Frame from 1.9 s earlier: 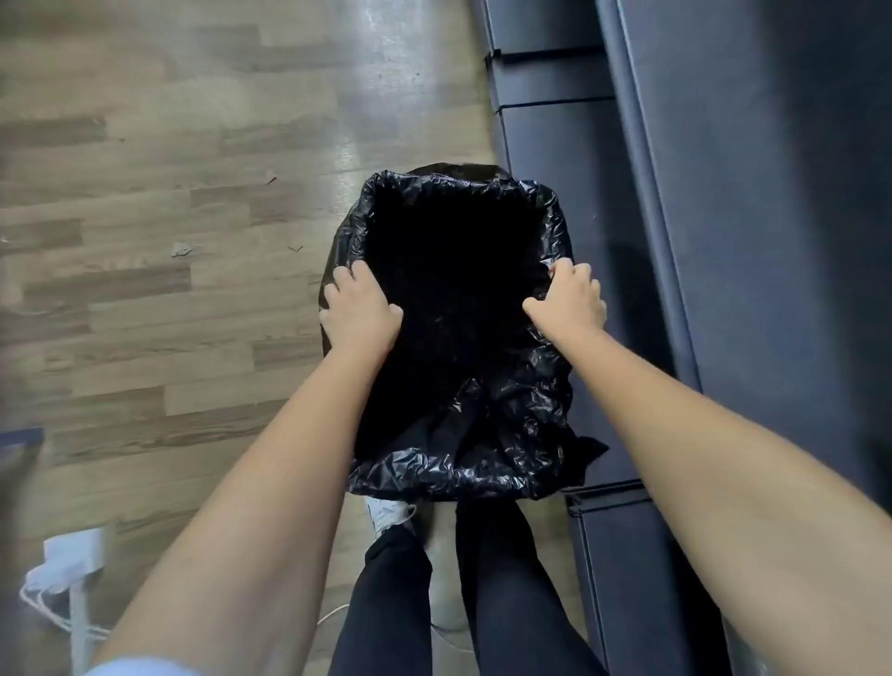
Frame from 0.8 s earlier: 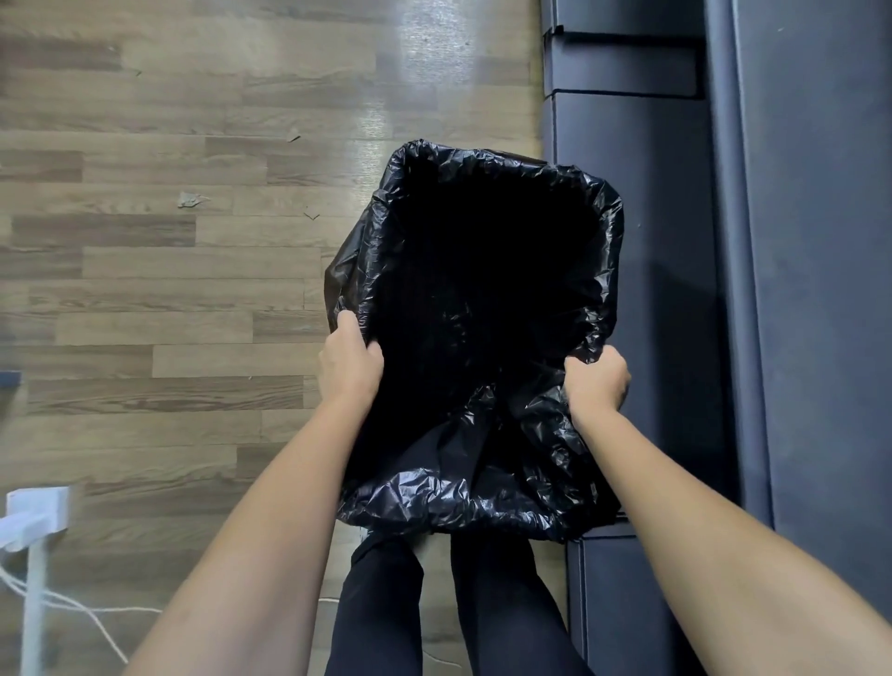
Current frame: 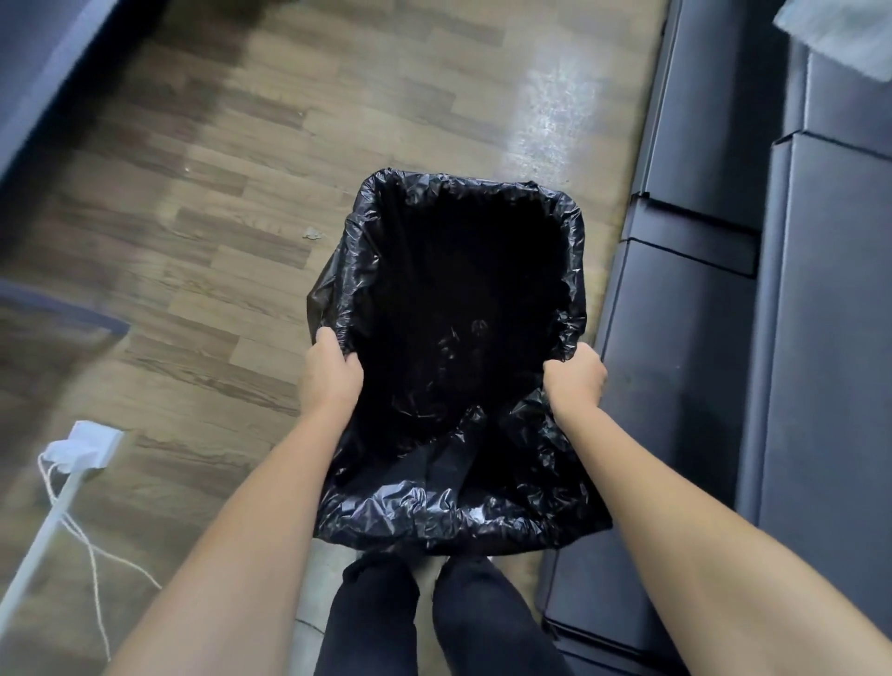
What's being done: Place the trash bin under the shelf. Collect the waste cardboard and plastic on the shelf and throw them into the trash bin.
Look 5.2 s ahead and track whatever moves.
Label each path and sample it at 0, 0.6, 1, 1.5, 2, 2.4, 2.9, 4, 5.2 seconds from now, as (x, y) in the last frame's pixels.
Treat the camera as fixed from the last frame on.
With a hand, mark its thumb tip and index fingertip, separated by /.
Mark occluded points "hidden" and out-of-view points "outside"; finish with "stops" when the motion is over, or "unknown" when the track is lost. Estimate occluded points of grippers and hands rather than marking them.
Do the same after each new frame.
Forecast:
trash bin with black liner: (457, 362) (377, 306) (354, 278) (335, 245) (278, 233) (260, 227) (257, 232) (198, 219) (198, 219)
left hand: (345, 351)/(336, 352) (205, 242)/(191, 242) (170, 163)/(160, 161) (158, 112)/(154, 109) (77, 89)/(70, 91) (52, 86)/(35, 81) (41, 97)/(29, 97) outside outside
right hand: (567, 377)/(571, 369) (406, 253)/(404, 244) (361, 188)/(364, 189) (331, 125)/(322, 110) (249, 111)/(241, 101) (216, 114)/(218, 104) (206, 121)/(209, 120) outside outside

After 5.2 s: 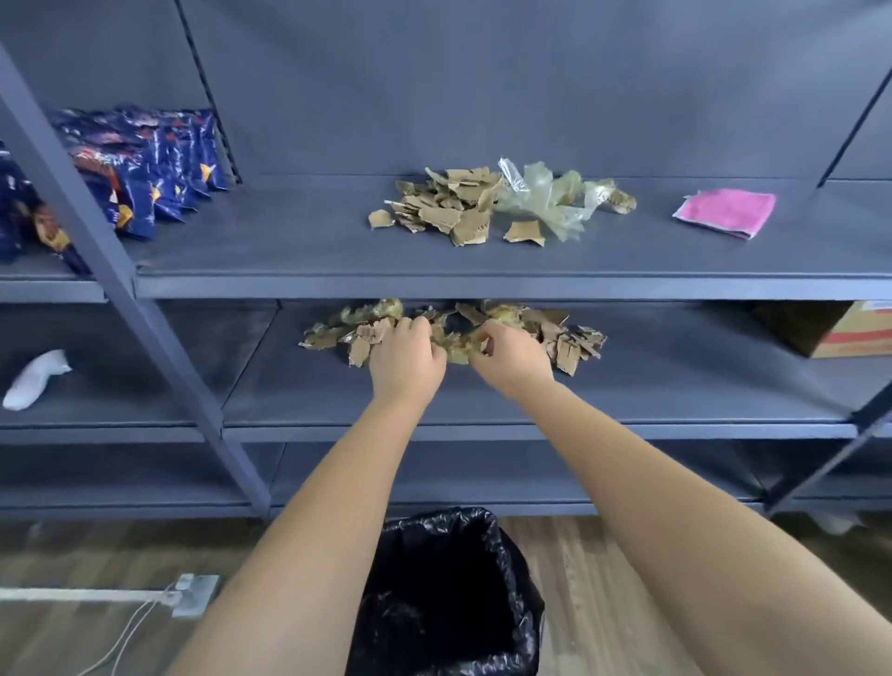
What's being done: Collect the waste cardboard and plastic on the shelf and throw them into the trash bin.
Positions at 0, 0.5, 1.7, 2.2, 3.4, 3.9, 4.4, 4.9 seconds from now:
bunch of clear plastic and cardboard scraps: (519, 206) (519, 206) (526, 200) (526, 205) (535, 183) (520, 178) (491, 208) (461, 254)
left hand: (425, 341)/(423, 337) (453, 254)/(447, 246) (485, 204)/(447, 174) (515, 201)/(471, 168) (537, 174)/(526, 170) (525, 171)/(509, 175) (493, 199)/(482, 182) (465, 245)/(460, 228)
right hand: (480, 349)/(481, 342) (522, 273)/(522, 273) (573, 185)/(587, 168) (554, 181)/(567, 179) (531, 168)/(521, 180) (517, 161)/(516, 174) (496, 186)/(494, 197) (470, 225)/(461, 238)

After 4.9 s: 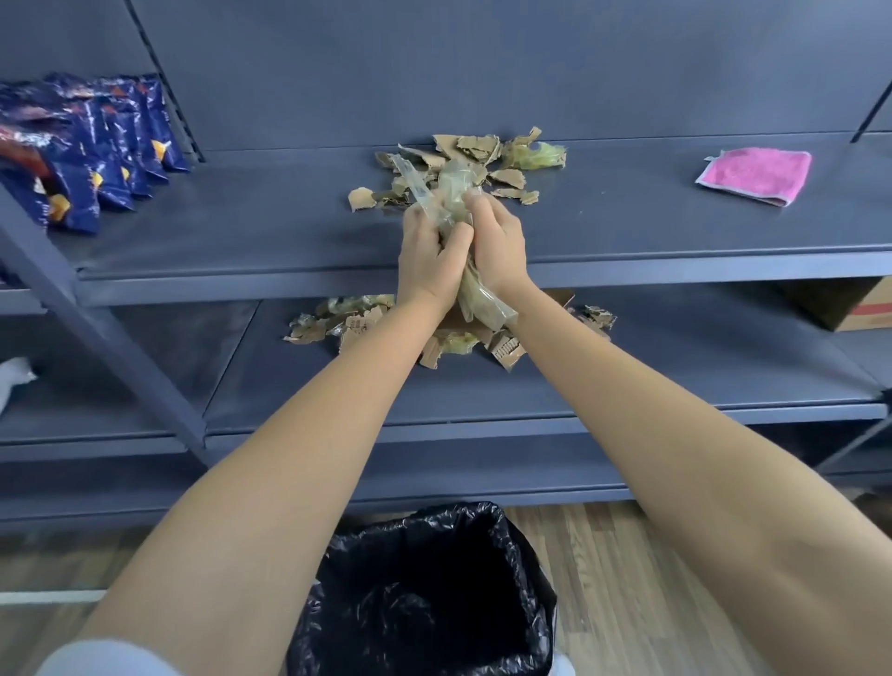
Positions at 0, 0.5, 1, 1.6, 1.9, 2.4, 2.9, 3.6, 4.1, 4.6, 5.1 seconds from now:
bunch of clear plastic and cardboard scraps: (460, 244) (451, 316) (438, 429) (429, 532) (439, 559) (443, 571) (446, 611) (435, 620) stops
left hand: (464, 229)/(457, 207) (466, 311)/(450, 274) (451, 439)/(434, 387) (429, 536)/(422, 501) (437, 556)/(432, 525) (437, 559)/(440, 549) (433, 565)/(415, 536) (452, 498)/(456, 501) (477, 401)/(481, 409) (441, 279)/(449, 294) (445, 176)/(416, 154)
right hand: (468, 204)/(459, 220) (463, 279)/(468, 311) (440, 409)/(424, 429) (422, 517)/(406, 520) (436, 536)/(422, 544) (439, 544)/(438, 533) (450, 568)/(458, 546) (465, 512)/(467, 524) (492, 418)/(501, 431) (463, 309)/(473, 317) (479, 191)/(477, 190)

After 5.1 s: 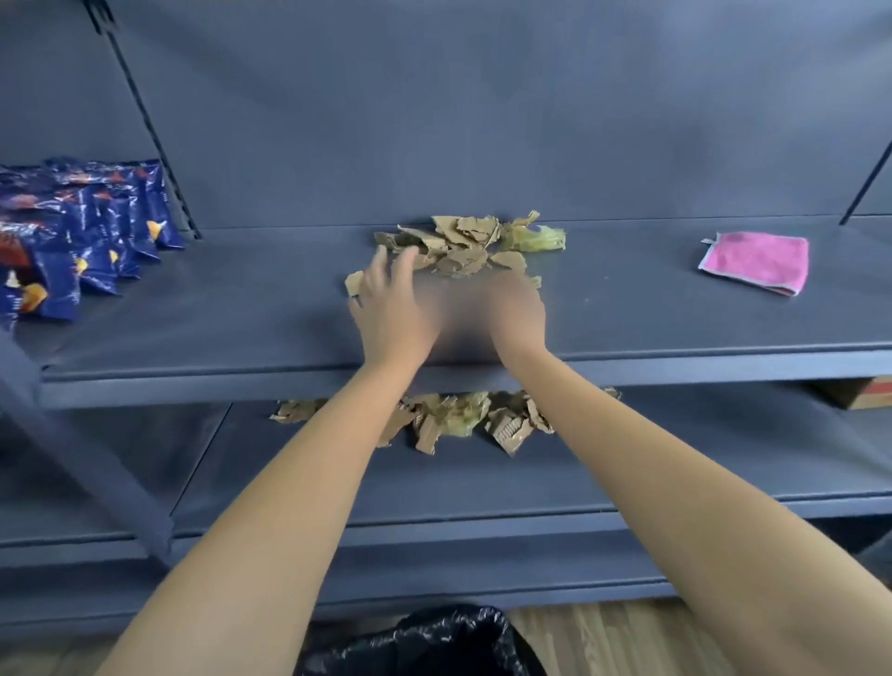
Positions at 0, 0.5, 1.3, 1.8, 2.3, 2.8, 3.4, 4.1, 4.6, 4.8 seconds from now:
bunch of torn cardboard pieces: (463, 244) (463, 244) (463, 231) (458, 224) (420, 223) (386, 301) (489, 669) outside outside outside
left hand: (445, 278)/(414, 251) (478, 261)/(417, 212) (488, 254)/(468, 226) (478, 244)/(467, 238) (447, 246)/(441, 240) (439, 321)/(423, 311) (496, 543)/(485, 538) outside outside outside
right hand: (480, 290)/(478, 288) (529, 212)/(549, 199) (462, 221)/(458, 214) (446, 233)/(444, 216) (420, 244)/(418, 209) (392, 312)/(404, 263) (453, 536)/(446, 447) outside/(424, 615) outside/(414, 675) outside

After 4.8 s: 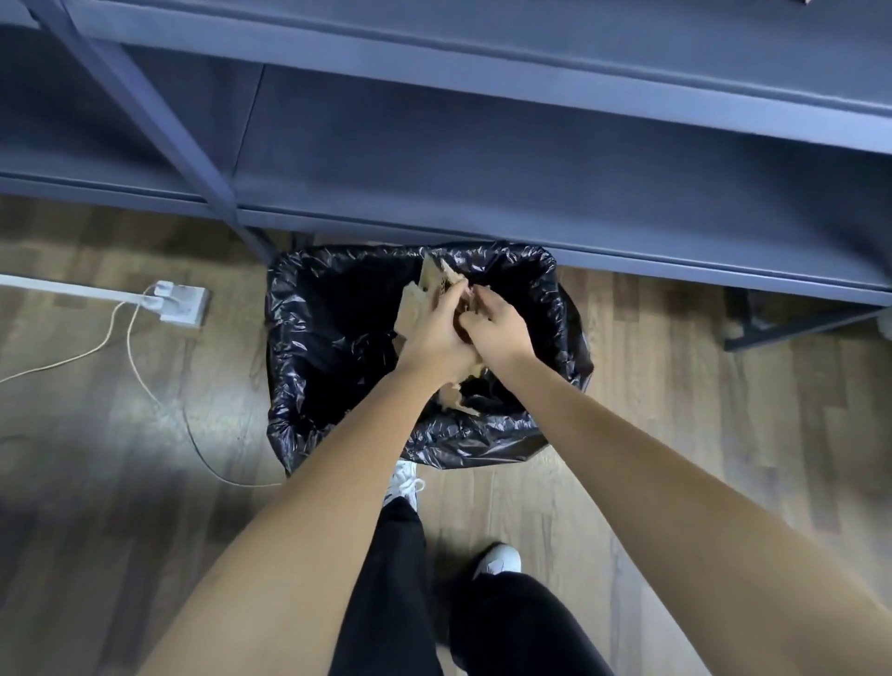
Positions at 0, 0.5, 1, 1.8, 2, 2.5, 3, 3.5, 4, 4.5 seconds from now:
bunch of torn cardboard pieces: (440, 321) (487, 344) stops
left hand: (494, 339)/(472, 281) (484, 338)/(475, 304) (508, 271)/(504, 231) unknown
right hand: (461, 314)/(460, 289) (486, 318)/(481, 295) (500, 252)/(490, 229) unknown

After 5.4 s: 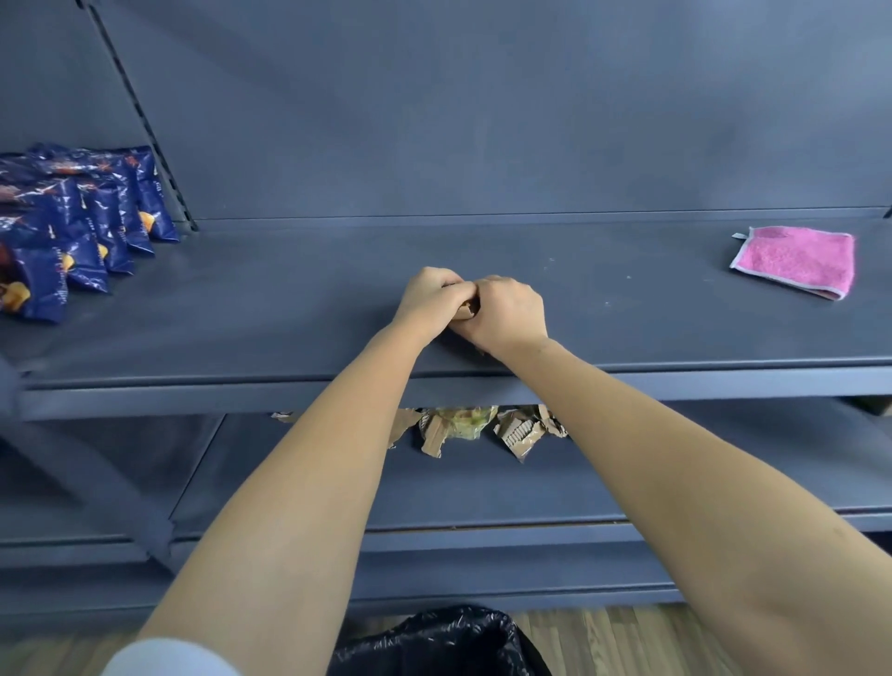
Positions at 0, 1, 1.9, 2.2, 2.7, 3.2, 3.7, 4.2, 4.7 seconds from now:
small handful of cardboard scraps: (467, 309) (468, 567) outside outside outside outside outside hidden hidden
pile of cardboard scraps and yellowish plastic: (513, 428) (513, 428) (513, 428) (513, 428) (513, 428) (513, 428) (513, 428) (513, 428) (549, 409)
left hand: (471, 294)/(468, 305) (483, 558)/(486, 550) outside outside outside (487, 655)/(479, 608) (498, 521)/(493, 479) (526, 470)/(516, 430) (541, 439)/(515, 401)
right hand: (453, 307)/(471, 307) (450, 570)/(461, 531) outside outside outside (494, 667)/(490, 615) (536, 522)/(547, 482) (574, 451)/(590, 420) (593, 409)/(607, 387)

